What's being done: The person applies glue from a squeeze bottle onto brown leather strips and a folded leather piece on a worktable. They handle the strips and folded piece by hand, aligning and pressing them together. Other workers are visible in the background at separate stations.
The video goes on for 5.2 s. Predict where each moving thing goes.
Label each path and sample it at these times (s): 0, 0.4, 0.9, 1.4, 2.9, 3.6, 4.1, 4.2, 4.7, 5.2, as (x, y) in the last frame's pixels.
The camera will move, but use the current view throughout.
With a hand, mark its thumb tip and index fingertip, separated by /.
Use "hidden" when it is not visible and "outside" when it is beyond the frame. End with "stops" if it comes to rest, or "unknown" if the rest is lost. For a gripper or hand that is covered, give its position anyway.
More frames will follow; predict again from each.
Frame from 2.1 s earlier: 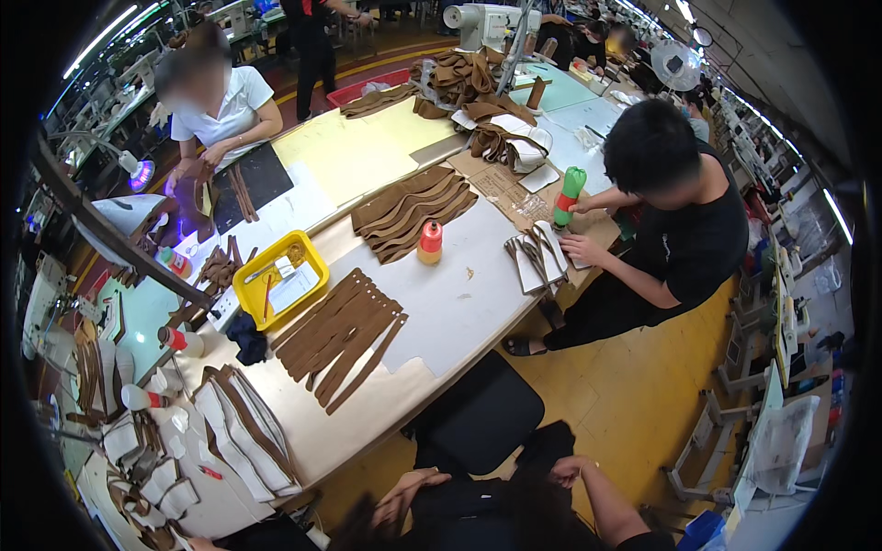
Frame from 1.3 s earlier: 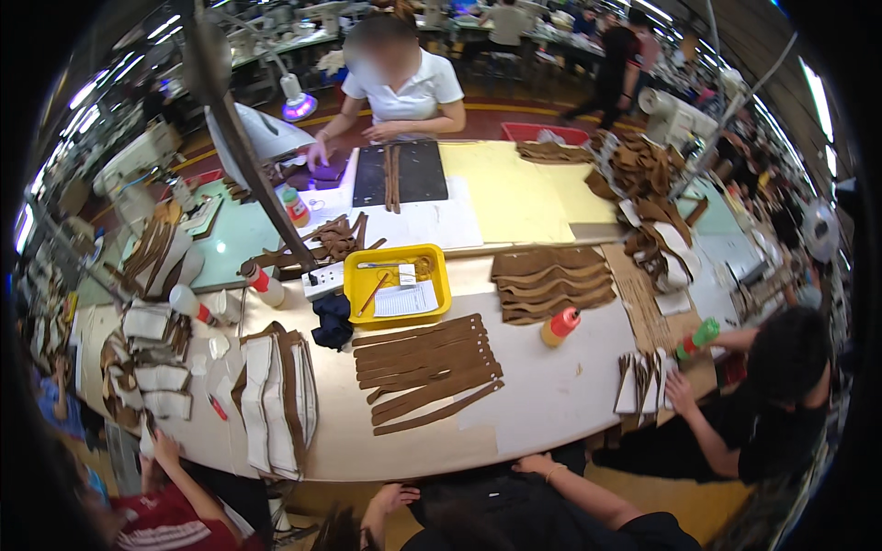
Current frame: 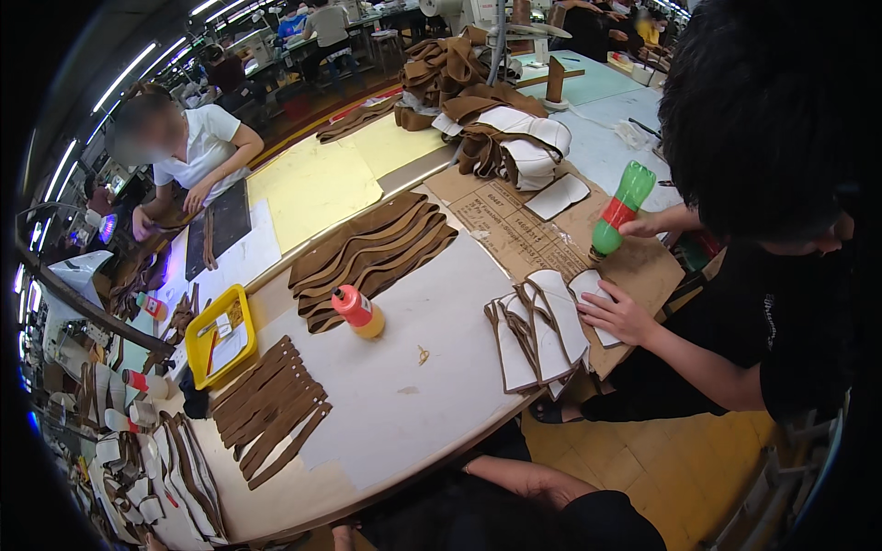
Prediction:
small tan rubber bands: (423, 355) (423, 355) (423, 355) (423, 355) (423, 355) (402, 401) (386, 433) (389, 436) (401, 418) hidden
left hand: (338, 501)/(348, 504) (344, 506)/(351, 508) (347, 501)/(352, 502) (370, 528)/(375, 529) (383, 539)/(378, 544) (393, 435)/(396, 430) (350, 434)/(363, 432) (351, 433)/(365, 433) (340, 418)/(353, 425) (232, 320)/(228, 325)

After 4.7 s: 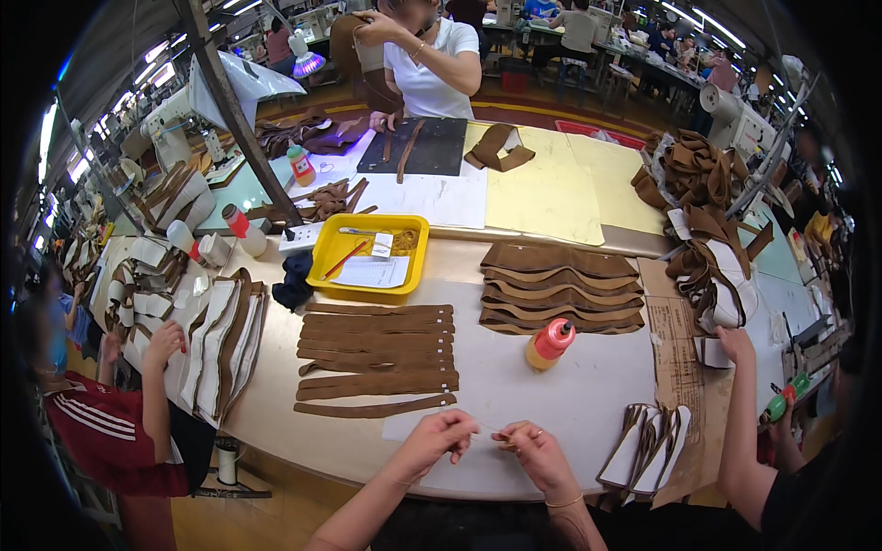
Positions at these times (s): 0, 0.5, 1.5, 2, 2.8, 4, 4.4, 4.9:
red-topped glue squeeze bottle: (549, 344) (549, 344) (548, 356) (587, 368) (595, 371) stops
narrow brown leather strip: (375, 410) (375, 410) (375, 410) (375, 410) (375, 410) (404, 439) (475, 433) (530, 430)
left hand: (470, 421)/(473, 432) (403, 247)/(391, 246) (470, 519)/(471, 503) (484, 523)/(486, 507) (449, 452)/(446, 440) (465, 446)/(464, 437) (449, 454)/(452, 448) (477, 490)/(489, 489)
right hand: (516, 434)/(509, 438) (503, 451)/(507, 448) (573, 350)/(537, 344) (613, 365)/(601, 353) (615, 394)/(599, 381) (471, 443)/(471, 436) (534, 414)/(532, 409) (591, 369)/(593, 359)

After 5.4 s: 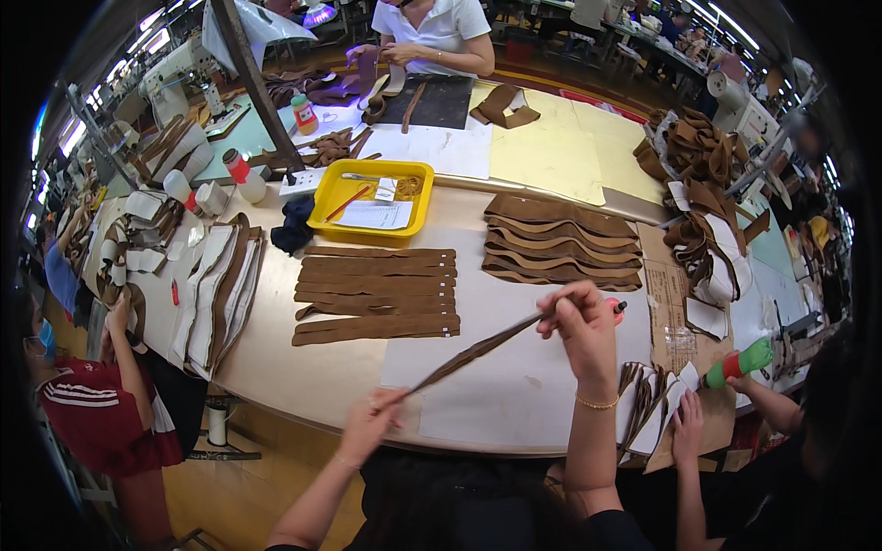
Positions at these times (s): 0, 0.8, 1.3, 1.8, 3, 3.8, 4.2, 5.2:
narrow brown leather strip: (471, 353) (375, 353) stops
left hand: (397, 407)/(406, 395) (289, 370)/(297, 342) (302, 353)/(306, 331) (353, 359)/(364, 342) (431, 346)/(432, 337) (440, 341)/(437, 337) (442, 340)/(441, 330) (489, 208)/(485, 217)
right hand: (560, 303)/(557, 298) (487, 370)/(486, 364) (507, 375)/(505, 369) (529, 381)/(526, 373) (507, 378)/(511, 375) stops

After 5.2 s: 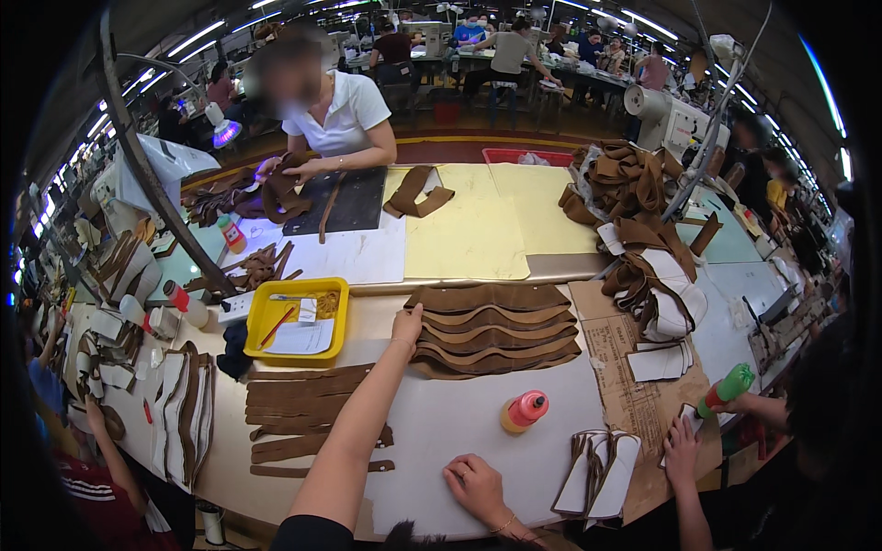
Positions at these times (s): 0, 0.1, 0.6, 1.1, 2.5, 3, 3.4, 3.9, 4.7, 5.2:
stack of wide wavy brown leather pieces: (493, 331) (489, 327) (489, 327) (491, 329) (489, 191) (533, 160) (510, 210) stops
left hand: (415, 304)/(415, 312) (419, 303)/(416, 309) (413, 297)/(414, 307) (415, 301)/(406, 305) (535, 108)/(521, 98) (471, 137)/(461, 141) (457, 219)/(442, 212) (400, 323)/(401, 315) (366, 450)/(366, 438) (379, 445)/(379, 440)

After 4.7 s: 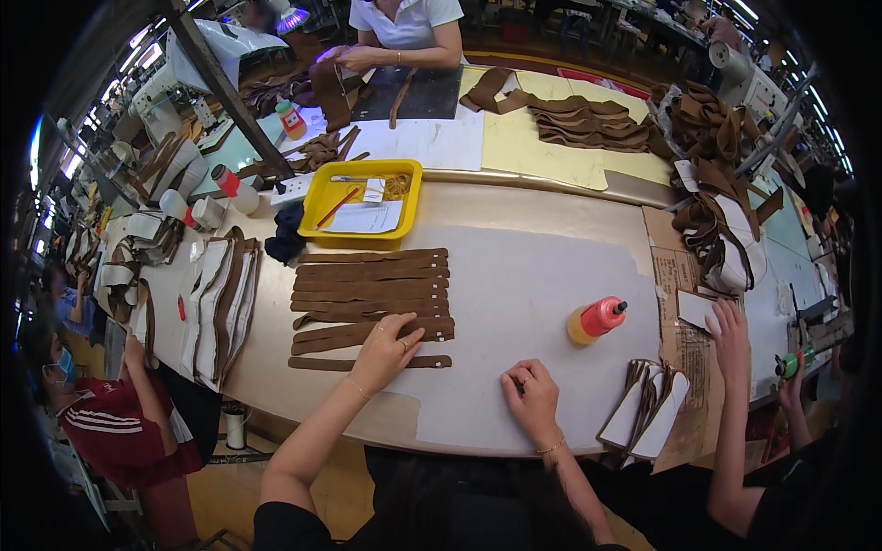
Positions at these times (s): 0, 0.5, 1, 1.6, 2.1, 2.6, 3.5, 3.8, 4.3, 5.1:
narrow brown leather strip: hidden hidden hidden (361, 334) (345, 309) (210, 309) (528, 353) (532, 358) (535, 350) (535, 350)
narrow brown leather strip: hidden hidden hidden hidden hidden (370, 329) (370, 329) (370, 329) (491, 342) (498, 344)
left hand: (420, 344)/(422, 331) (434, 340)/(434, 334) (433, 342)/(434, 328) (431, 342)/(430, 332) (327, 289)/(336, 290) (152, 298)/(160, 269) (512, 280)/(508, 285) (519, 292)/(521, 283) (488, 273)/(483, 275) (496, 335)/(503, 307)
right hand: (507, 378)/(511, 378) (506, 376)/(511, 378) (506, 376)/(511, 379) (506, 376)/(510, 378) (504, 374)/(506, 375) (422, 377)/(421, 347) (530, 428)/(542, 413) (537, 419)/(563, 390) (494, 421)/(493, 397) (490, 436)/(499, 409)

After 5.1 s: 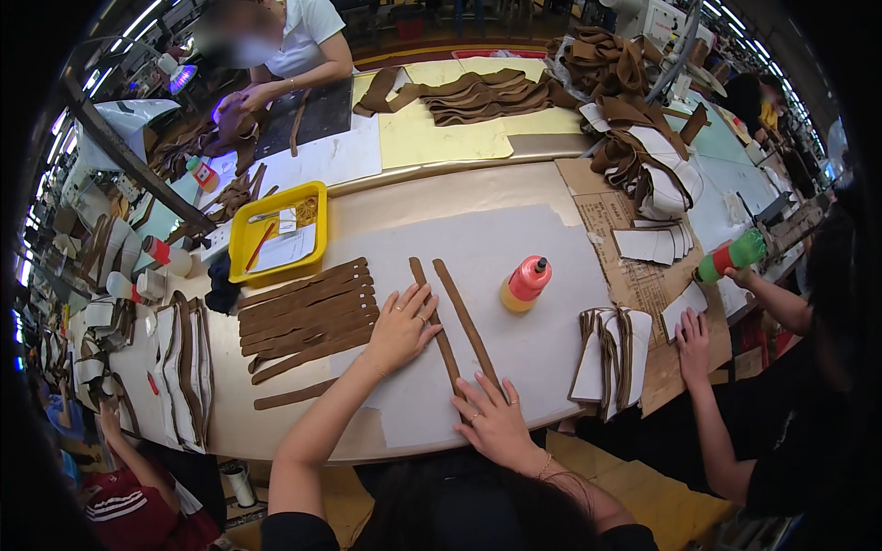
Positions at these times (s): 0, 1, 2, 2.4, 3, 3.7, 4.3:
red-topped glue squeeze bottle: (525, 284) (525, 284) (543, 266) (537, 278) (565, 294) (540, 307) (549, 300)
left hand: (438, 326)/(436, 298) (463, 318)/(457, 282) (461, 295)/(449, 268) (458, 305)/(453, 279) (452, 290)/(449, 271) stops
right hand: (459, 426)/(459, 398) (535, 334)/(499, 333) (536, 280)/(537, 247) (577, 264)/(521, 264) (595, 304)/(556, 276) (573, 287)/(523, 291) (546, 310)/(547, 284)

